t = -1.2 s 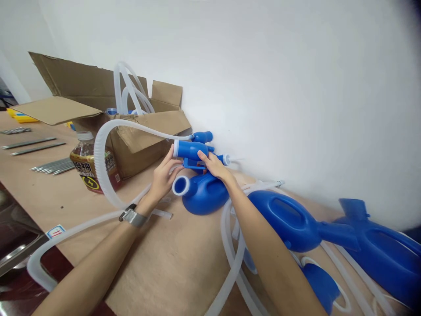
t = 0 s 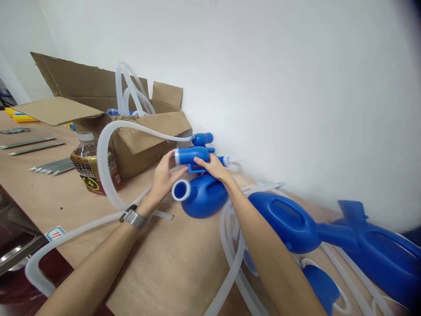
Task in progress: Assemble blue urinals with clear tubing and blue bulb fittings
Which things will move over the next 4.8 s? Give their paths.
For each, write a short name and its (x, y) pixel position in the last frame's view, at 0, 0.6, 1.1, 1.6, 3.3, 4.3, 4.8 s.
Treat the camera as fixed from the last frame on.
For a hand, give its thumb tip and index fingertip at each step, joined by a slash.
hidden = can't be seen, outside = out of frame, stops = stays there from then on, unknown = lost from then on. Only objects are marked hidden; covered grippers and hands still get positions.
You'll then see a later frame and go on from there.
white plastic rim cap: (177, 156) (174, 163) (174, 163) (168, 161) hidden (167, 166) hidden
left hand: (186, 168)/(175, 149) (180, 170)/(181, 149) (171, 170)/(173, 155) (168, 156)/(167, 153) unknown

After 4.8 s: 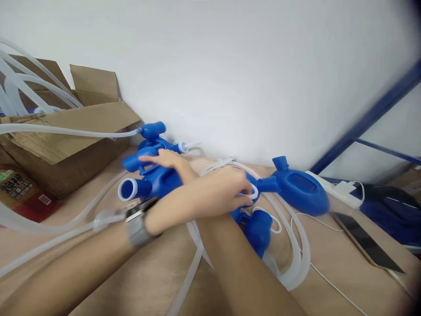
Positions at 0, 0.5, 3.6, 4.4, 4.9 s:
blue bulb fitting: hidden hidden (146, 156) (238, 94) (248, 64)
clear tubing with connector: (43, 248) (43, 248) (43, 248) (73, 236) (133, 210)

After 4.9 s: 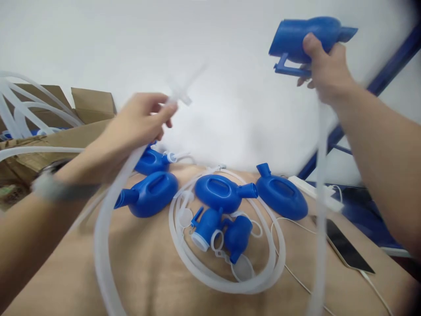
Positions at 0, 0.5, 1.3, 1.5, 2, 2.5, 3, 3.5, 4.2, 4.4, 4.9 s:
blue bulb fitting: (217, 88) (226, 67) (279, 167) (229, 178) (213, 213) (255, 207) (245, 207) stops
clear tubing with connector: (105, 215) (161, 198) (180, 271) stops
blue bulb fitting: (207, 226) (207, 226) (207, 226) (207, 226) (207, 226) (207, 226) (212, 227) (196, 240) (206, 225) (212, 217) (224, 217)
translucent round lid: (200, 242) (200, 242) (200, 242) (200, 242) (200, 242) (200, 242) (199, 241) (189, 214) (196, 206) (203, 198) (196, 181)
left hand: (171, 102)/(173, 121) (216, 151)/(214, 149) (185, 176)/(183, 176) (210, 189)/(204, 157) (207, 221)/(208, 188) (172, 224)/(174, 214) (202, 242)/(203, 224) (188, 216)/(193, 209) (192, 209)/(199, 203) (200, 202)/(206, 198) (194, 172)/(196, 172)

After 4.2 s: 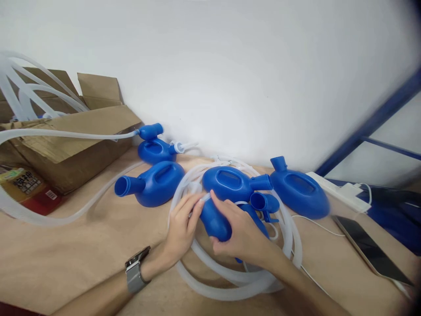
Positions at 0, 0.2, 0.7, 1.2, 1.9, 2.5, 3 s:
blue bulb fitting: (215, 219) (222, 212) (236, 212) (259, 208) (292, 204) (284, 209) (257, 212)
translucent round lid: (205, 198) (212, 191) (204, 172) (206, 189) (210, 187) (225, 170) (217, 204)
left hand: (200, 202)/(208, 196) (209, 194)/(216, 190) (203, 162)/(204, 162) (219, 185)/(218, 167) (214, 190)/(213, 196) (214, 199)/(233, 200) (238, 213)/(235, 204)
right hand: (214, 236)/(205, 191) (220, 228)/(214, 184) (239, 233)/(222, 181) (272, 218)/(246, 172) (301, 203)/(258, 173) (301, 217)/(258, 175) (254, 227)/(241, 187)

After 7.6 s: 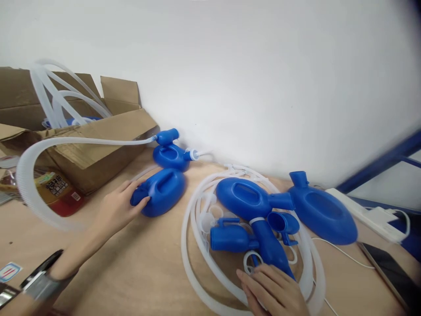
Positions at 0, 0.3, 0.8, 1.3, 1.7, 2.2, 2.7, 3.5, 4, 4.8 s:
blue urinal bottle: (161, 192) (174, 188) (194, 173) (201, 169) stops
blue urinal bottle: (171, 157) (171, 157) (167, 156) (172, 147) (196, 159) (188, 190) (151, 209) stops
blue bulb fitting: (167, 137) (167, 137) (167, 137) (157, 121) (179, 121) (205, 120) (172, 117) (191, 136) (236, 173) (252, 184)
clear corrugated tubing: (26, 164) (26, 164) (26, 164) outside outside (29, 210) (3, 182) outside outside (62, 194)
left hand: (148, 194)/(146, 181) (164, 186)/(163, 180) (192, 172)/(192, 165) (155, 140)/(149, 136) (171, 143)/(152, 125) (192, 148)/(186, 134) (142, 135)/(127, 126) (162, 145)/(155, 145) (207, 180)/(198, 181) (226, 194)/(231, 185)
right hand: (254, 281)/(235, 274) (208, 185)/(205, 174) (183, 155)/(189, 148) (191, 148)/(194, 138) (224, 177)/(226, 164) (219, 203)/(215, 192) (183, 215)/(181, 200) (184, 171)/(173, 165) (235, 185)/(247, 157) (247, 199)/(273, 169)

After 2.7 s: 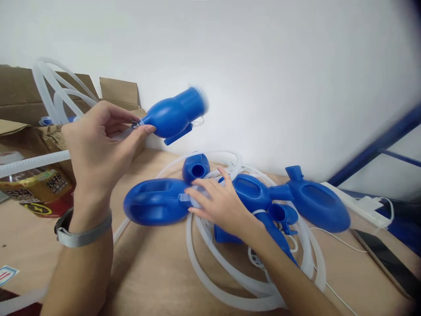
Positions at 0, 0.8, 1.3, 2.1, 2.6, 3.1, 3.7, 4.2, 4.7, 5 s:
blue bulb fitting: (174, 115) (192, 133) (237, 167) (253, 177) (298, 182) (312, 160) (233, 168) (227, 166) (234, 174) (242, 183)
clear corrugated tubing: (13, 169) outside (4, 177) (80, 176) (96, 204) (155, 252) (158, 241) stops
left hand: (152, 125)/(137, 117) (168, 137)/(161, 138) (214, 168)/(204, 170) (231, 182)/(234, 175) (233, 176)/(209, 187) (236, 202)/(233, 195) (241, 179)/(229, 161) (237, 177)/(224, 157) (242, 188)/(234, 162) (246, 198)/(247, 169)
right hand: (189, 207)/(187, 192) (186, 167)/(175, 162) (239, 174)/(247, 150) (252, 185)/(273, 157) (287, 197)/(343, 159) (319, 167)/(354, 135) (259, 174)/(271, 148) (264, 176)/(259, 164) (260, 179)/(269, 145) (274, 168)/(264, 168)

